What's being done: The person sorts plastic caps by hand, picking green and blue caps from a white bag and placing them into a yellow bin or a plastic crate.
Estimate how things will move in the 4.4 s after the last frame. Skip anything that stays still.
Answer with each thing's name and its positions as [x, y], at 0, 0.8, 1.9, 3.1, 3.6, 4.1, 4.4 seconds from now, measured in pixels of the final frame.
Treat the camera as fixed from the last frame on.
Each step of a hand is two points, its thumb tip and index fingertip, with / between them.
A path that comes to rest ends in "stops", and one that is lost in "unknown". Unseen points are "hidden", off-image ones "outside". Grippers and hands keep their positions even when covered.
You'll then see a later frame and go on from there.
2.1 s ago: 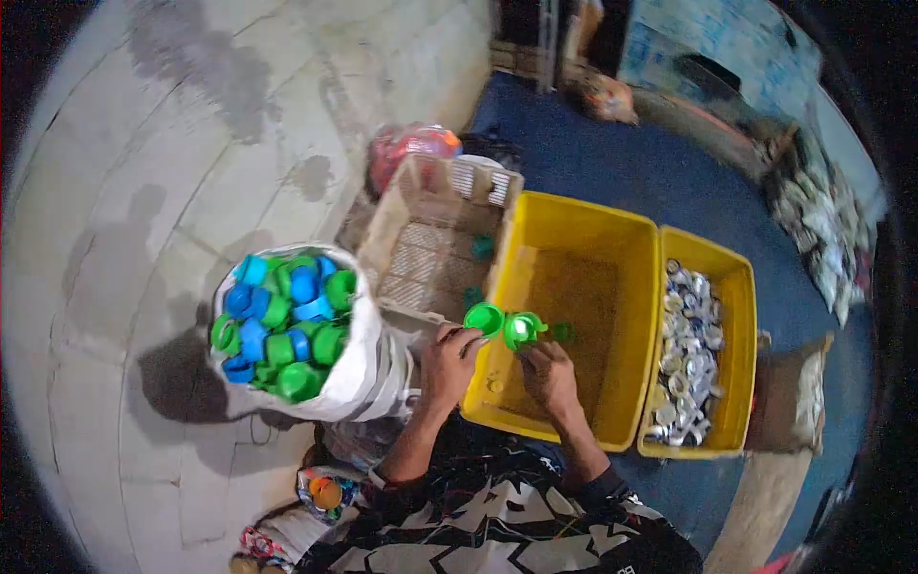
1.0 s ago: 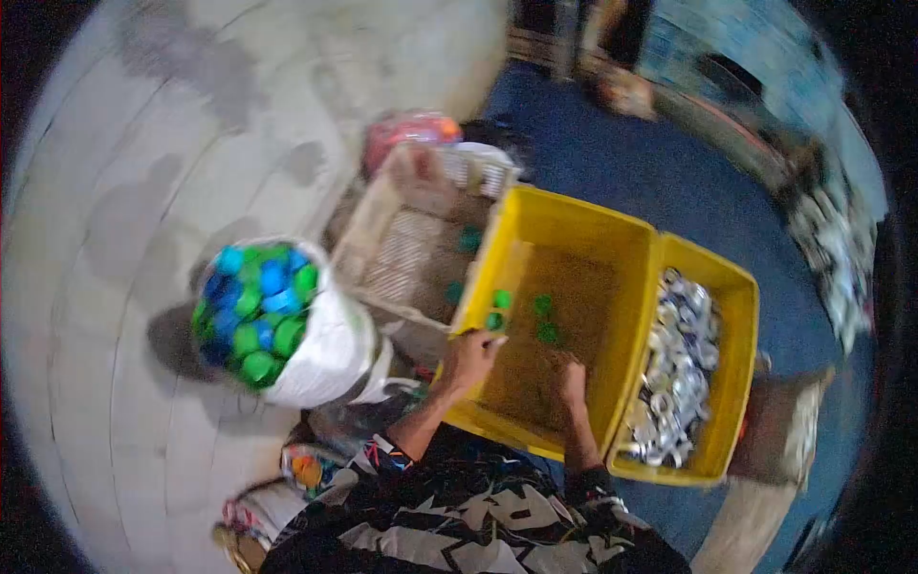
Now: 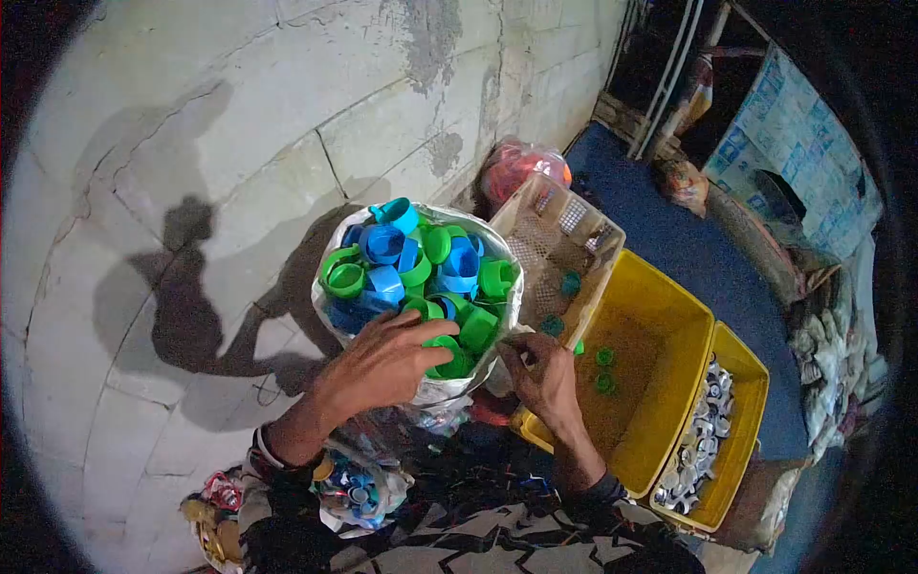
green plastic cap: [443, 359] [373, 297] [607, 401] hidden hidden hidden hidden
green plastic cap: [478, 330] [471, 323] [633, 420] [632, 406] stops
left hand: [414, 368]/[439, 357] [364, 324]/[355, 310] [601, 408]/[602, 401] [563, 419]/[540, 425] [468, 432]/[458, 427] [408, 368]/[399, 356] [410, 269]/[426, 246]
right hand: [508, 351]/[510, 341] [463, 341]/[479, 331] [626, 432]/[628, 429] [583, 399]/[583, 396] [506, 307]/[503, 289] [474, 283]/[465, 273] [478, 280]/[471, 267]

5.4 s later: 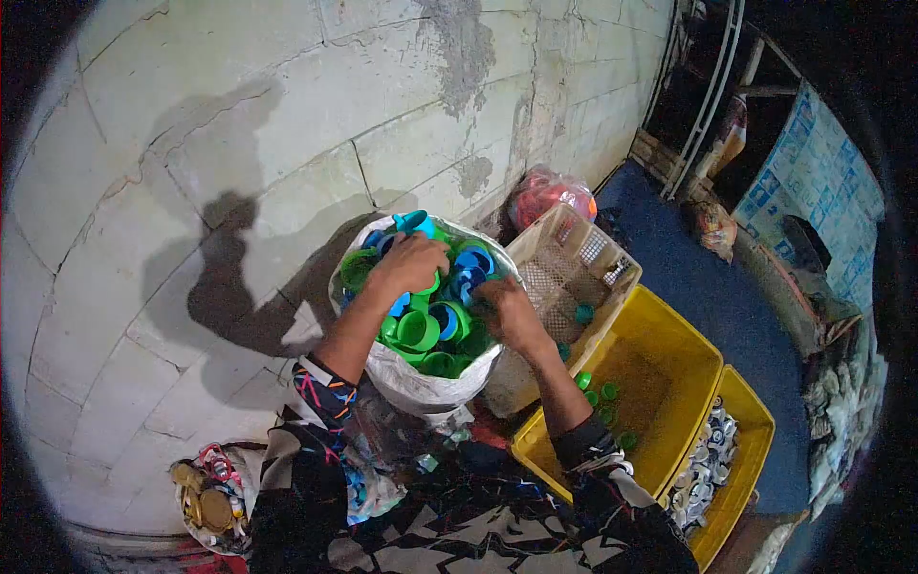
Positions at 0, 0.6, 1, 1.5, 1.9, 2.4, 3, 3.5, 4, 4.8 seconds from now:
blue plastic cap: [470, 273] [470, 279] [467, 279] [467, 278] [473, 280] [472, 277] [486, 259] [497, 268] [465, 289] [471, 271]
green plastic cap: [426, 281] [426, 281] [430, 281] [434, 277] [436, 285] [437, 283] [430, 255] [429, 241] [444, 246] [442, 270]
blue plastic cap: hidden hidden hidden [393, 298] [393, 298] [393, 298] [393, 298] hidden hidden [378, 262]
left hand: [425, 273]/[441, 275] [432, 270]/[444, 272] [432, 268]/[445, 270] [433, 266]/[442, 261] [431, 270]/[441, 264] [435, 268]/[445, 262] [423, 246]/[428, 234] [426, 240]/[441, 242] [438, 251]/[445, 239] [402, 260]/[386, 241]
right hand: [491, 316]/[472, 293] [494, 290]/[498, 286] [505, 273]/[508, 272] [509, 272]/[508, 270] [483, 285]/[489, 269] [473, 303]/[476, 274] [513, 254]/[494, 241] [505, 254]/[477, 250] [471, 266]/[459, 239] [468, 248]/[462, 245]

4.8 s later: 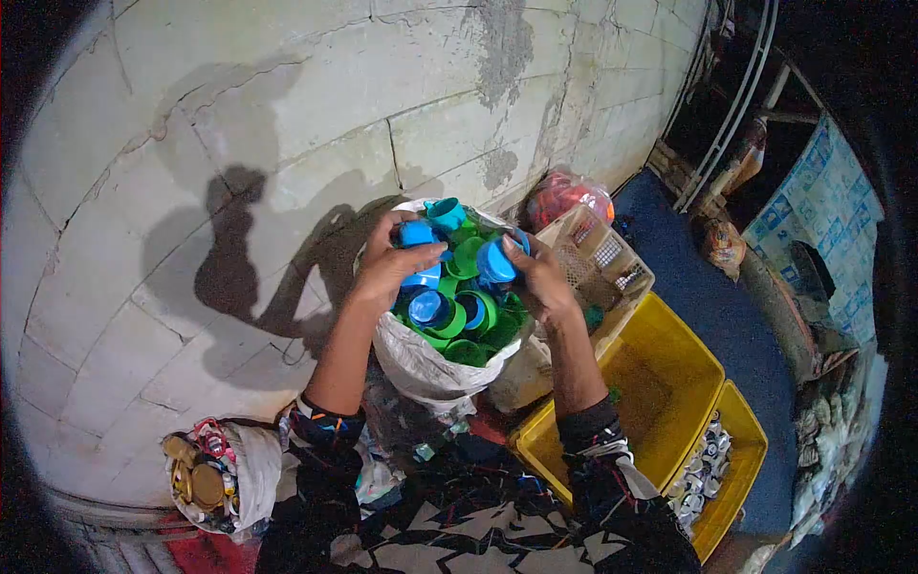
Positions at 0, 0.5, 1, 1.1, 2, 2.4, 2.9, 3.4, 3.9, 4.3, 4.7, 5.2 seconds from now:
blue plastic cap: [498, 261] [570, 293] [573, 380] [578, 371] [589, 331] stops
green plastic cap: [466, 258] [466, 258] [466, 258] [466, 258] [466, 258] [466, 258] [466, 258] [471, 264] [504, 282] [513, 300] [557, 308] [530, 330]
blue plastic cap: [417, 241] [517, 286] [545, 367] [545, 357] [544, 348] stops
green plastic cap: hidden hidden [451, 317] [451, 317] [451, 317] [451, 317] [451, 317] [451, 317] [453, 313] [459, 291] [511, 288] [487, 296]
blue plastic cap: [426, 307] [426, 307] [426, 307] [426, 307] [426, 307] [426, 307] [426, 307] [426, 307] [436, 308] [434, 286] [482, 271] [476, 275]
left hand: [439, 243]/[422, 222] [517, 284]/[524, 268] [558, 362]/[559, 364] [560, 353]/[561, 355] [573, 385]/[565, 403] [488, 404]/[483, 400] [395, 332]/[398, 318] [394, 323]/[423, 305] [457, 330]/[441, 317] [460, 313]/[453, 300] [482, 301]/[493, 294] [469, 305]/[481, 297]
right hand: [505, 237]/[496, 234] [581, 312]/[588, 287] [592, 393]/[592, 385] [598, 387]/[597, 379] [590, 375]/[595, 368] [579, 345]/[583, 334] [499, 292]/[485, 252] [488, 282]/[480, 244] [497, 302]/[515, 259] [502, 323]/[526, 271] [534, 336]/[557, 289] [521, 360]/[503, 299]

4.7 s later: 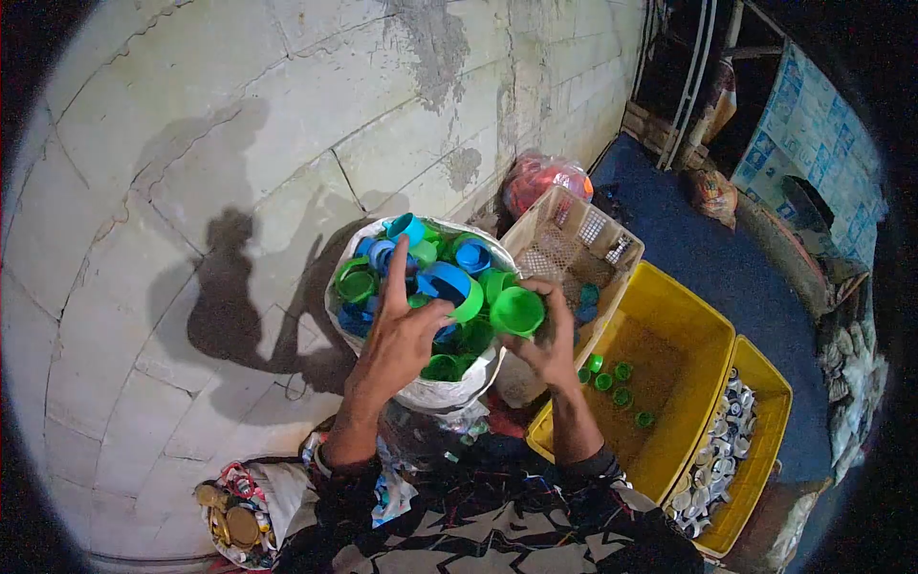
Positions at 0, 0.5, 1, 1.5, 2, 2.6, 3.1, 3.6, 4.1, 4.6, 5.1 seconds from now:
green plastic cap: [516, 310] [485, 339] [463, 305] [450, 267] [534, 288] [638, 420] [605, 426] [572, 430] stops
green plastic cap: [465, 298] [444, 310] [409, 300] [384, 282] [459, 283] [623, 397] hidden hidden hidden [569, 416] [569, 416]
blue plastic cap: [443, 283] [439, 287] [442, 267] [450, 233] [438, 246] stops
left hand: [438, 317]/[447, 308] [427, 323]/[438, 313] [392, 329]/[406, 316] [376, 314]/[381, 300] [459, 313]/[454, 303] [624, 416]/[619, 406] [636, 378]/[632, 372] [570, 370]/[567, 359] [417, 376]/[421, 387] [406, 376]/[424, 369] [386, 366]/[373, 364]
right hand: [502, 341]/[517, 289] [489, 369]/[454, 313] [462, 332]/[448, 271] [447, 270]/[447, 239] [518, 312]/[551, 260] [630, 431]/[667, 412] [642, 399]/[669, 386] [578, 367]/[590, 352] [502, 347]/[508, 344] [494, 365]/[488, 347] [512, 342]/[527, 336]

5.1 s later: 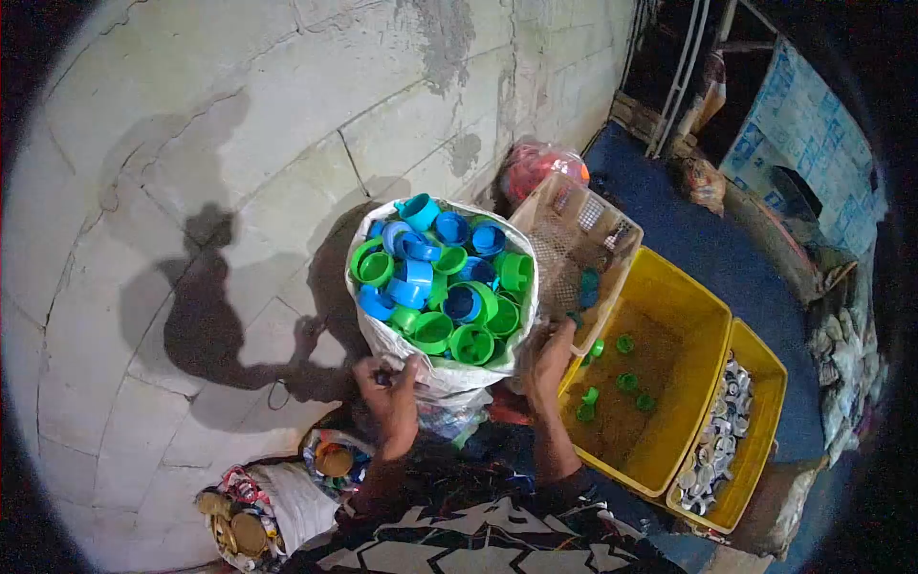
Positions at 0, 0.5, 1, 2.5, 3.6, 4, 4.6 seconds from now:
left hand: [407, 356]/[392, 355] [383, 338]/[386, 330] [371, 327]/[366, 327] [379, 205]/[384, 215] [381, 200]/[374, 212] [357, 239]/[358, 237] [411, 322]/[400, 302]
right hand: [534, 326]/[548, 319] [531, 325]/[526, 317] [524, 324]/[521, 315] [467, 207]/[466, 211] [471, 199]/[471, 195] [540, 210]/[534, 211] [553, 320]/[556, 311]

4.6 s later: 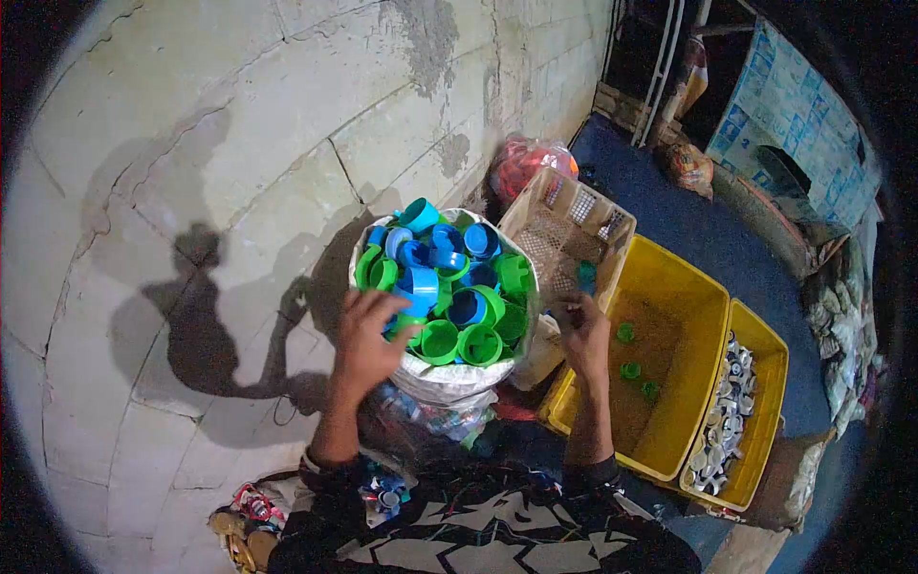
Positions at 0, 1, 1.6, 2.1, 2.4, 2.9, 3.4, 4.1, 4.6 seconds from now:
green plastic cap: [438, 342] [430, 325] [417, 299] [451, 307] [569, 388] [637, 381] [639, 360] hidden hidden
green plastic cap: [479, 346] [496, 333] [495, 272] [547, 302] [606, 392] [659, 404] hidden hidden hidden
blue plastic cap: hidden hidden hidden [447, 246] [447, 246] [447, 246] [447, 246] [447, 246] [423, 278]
left hand: [418, 327]/[405, 307] [437, 352]/[426, 339] [422, 318]/[420, 301] [451, 342]/[440, 322] [558, 412]/[559, 403] [633, 399]/[636, 388] [606, 403]/[591, 407] [448, 372]/[435, 364] [396, 319]/[394, 291]
right hand: [557, 314]/[559, 305] [500, 357]/[511, 346] [495, 295]/[496, 292] [541, 329]/[549, 316] [594, 416]/[602, 407] [650, 426]/[665, 412] [644, 419]/[654, 406] [546, 348]/[547, 333] [434, 272]/[407, 252]

